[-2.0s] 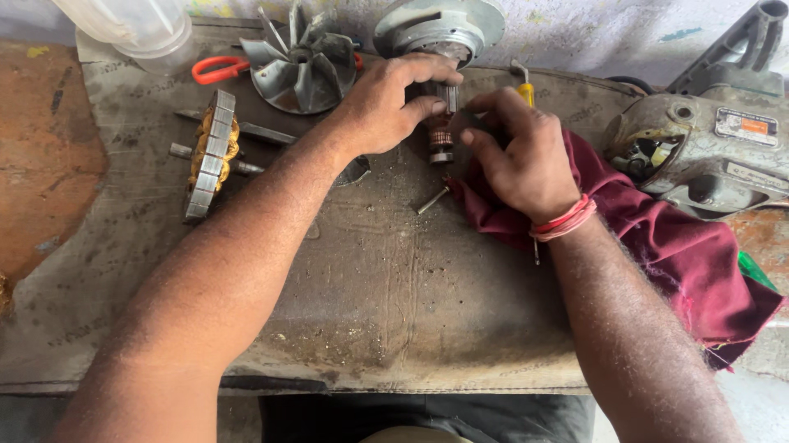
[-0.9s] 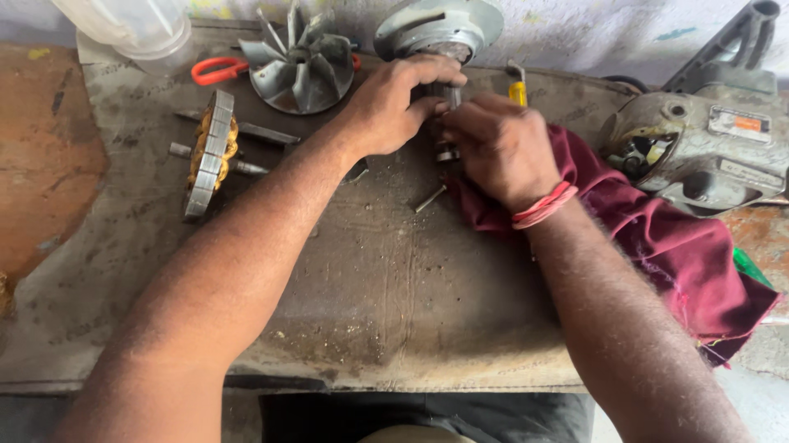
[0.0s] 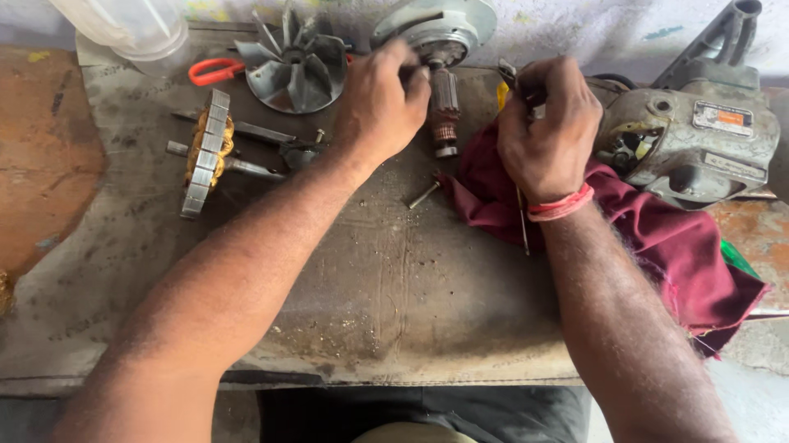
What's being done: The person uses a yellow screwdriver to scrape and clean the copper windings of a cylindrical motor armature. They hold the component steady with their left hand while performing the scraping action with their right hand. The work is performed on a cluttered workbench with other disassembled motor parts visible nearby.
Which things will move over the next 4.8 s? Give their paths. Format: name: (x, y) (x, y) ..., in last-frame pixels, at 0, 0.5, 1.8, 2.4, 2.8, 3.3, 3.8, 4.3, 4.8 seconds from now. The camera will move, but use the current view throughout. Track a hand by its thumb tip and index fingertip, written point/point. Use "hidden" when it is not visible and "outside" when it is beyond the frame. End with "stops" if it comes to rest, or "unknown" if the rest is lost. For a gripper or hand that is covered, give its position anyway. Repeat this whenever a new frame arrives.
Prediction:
motor armature with round grey end plate: (440, 69) (438, 60) (433, 60) stops
dark folded strip of sandpaper: (515, 84) (508, 88) (468, 100) (463, 106) (459, 111) (460, 111) (461, 112) (462, 112) hidden
left hand: (432, 70)/(418, 62) (466, 75)/(435, 92) (451, 54)/(452, 79) (456, 58)/(457, 85) (457, 60)/(457, 86) (461, 63)/(456, 85) (467, 67)/(461, 92) (467, 69)/(447, 80) (467, 71)/(449, 81)
right hand: (529, 94)/(535, 88) (515, 101)/(517, 75) (472, 109)/(472, 106) (435, 144)/(433, 127) (464, 117)/(455, 102) (464, 133)/(450, 100) (428, 142)/(432, 114) (474, 122)/(459, 105) (453, 148)/(441, 119)

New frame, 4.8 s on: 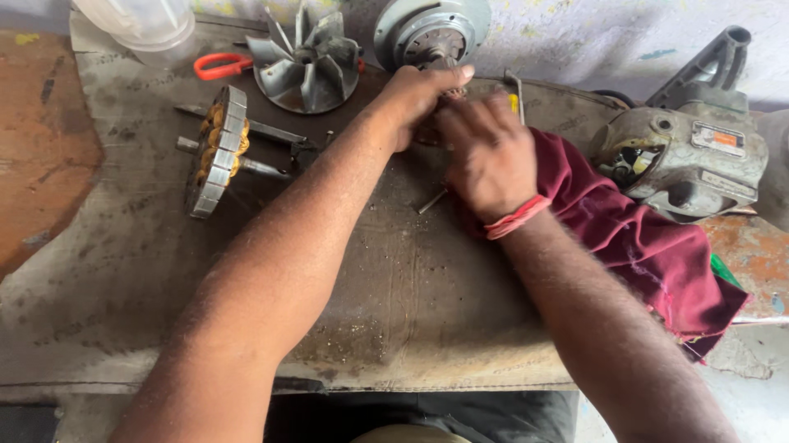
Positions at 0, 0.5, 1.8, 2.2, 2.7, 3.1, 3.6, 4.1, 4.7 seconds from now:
dark folded strip of sandpaper: hidden hidden hidden hidden (464, 119) (467, 116) (476, 111) (484, 106) (461, 108)
left hand: (472, 75)/(449, 84) (467, 71)/(459, 93) (464, 71)/(459, 88) (465, 72)/(464, 90) (459, 72)/(456, 85) (460, 71)/(459, 88) (459, 71)/(458, 92) (468, 61)/(450, 80) (451, 53)/(454, 75)
right hand: (462, 150)/(453, 122) (458, 139)/(450, 110) (454, 152)/(444, 128) (447, 150)/(453, 123) (476, 125)/(464, 111) (475, 125)/(466, 110) (444, 148)/(446, 125) (494, 108)/(491, 104) (471, 117)/(471, 107)

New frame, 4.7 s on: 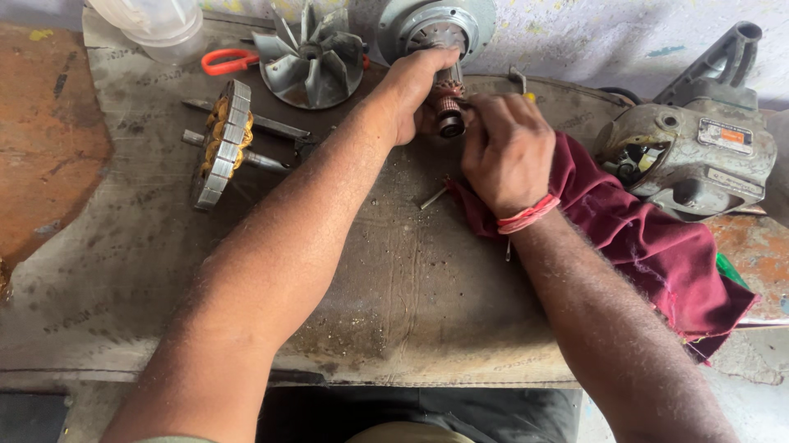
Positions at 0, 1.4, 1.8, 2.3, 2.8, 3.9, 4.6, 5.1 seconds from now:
left hand: (457, 50)/(459, 71) (459, 58)/(462, 77) (480, 66)/(463, 80) (462, 55)/(460, 73) (461, 53)/(459, 78) (458, 60)/(457, 78) (459, 56)/(454, 82) (466, 55)/(458, 83)
right hand: (475, 114)/(476, 103) (483, 121)/(471, 107) (475, 116)/(476, 108) (474, 116)/(473, 106) (471, 120)/(463, 108) (459, 122)/(450, 105) (461, 125)/(454, 112) (468, 122)/(451, 102)

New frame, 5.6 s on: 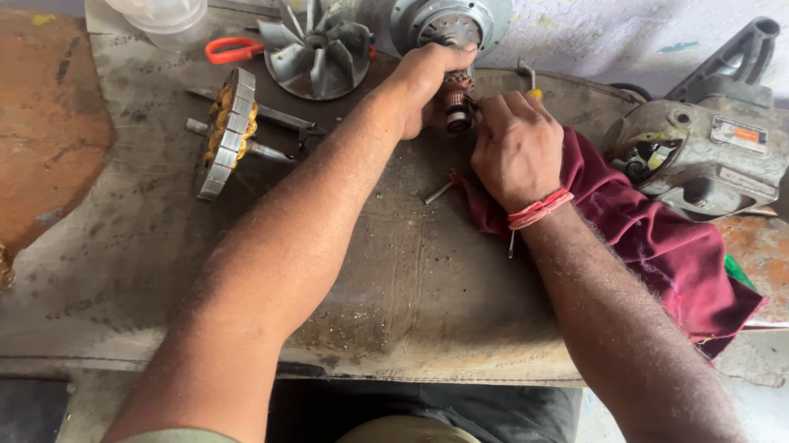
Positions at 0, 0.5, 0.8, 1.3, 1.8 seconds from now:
motor armature with round grey end plate: (452, 47) (449, 45) (447, 43) (435, 2) (454, 20)
dark folded strip of sandpaper: (475, 107) (497, 92) (546, 92) (498, 98) (498, 98)
left hand: (471, 48)/(467, 70) (469, 48)/(473, 69) (467, 46)/(467, 64) (474, 10)/(474, 0) (497, 37)/(494, 24)
right hand: (483, 114)/(479, 105) (510, 94)/(513, 96) (593, 63)/(577, 80) (533, 77)/(569, 51) (510, 98)/(542, 64)

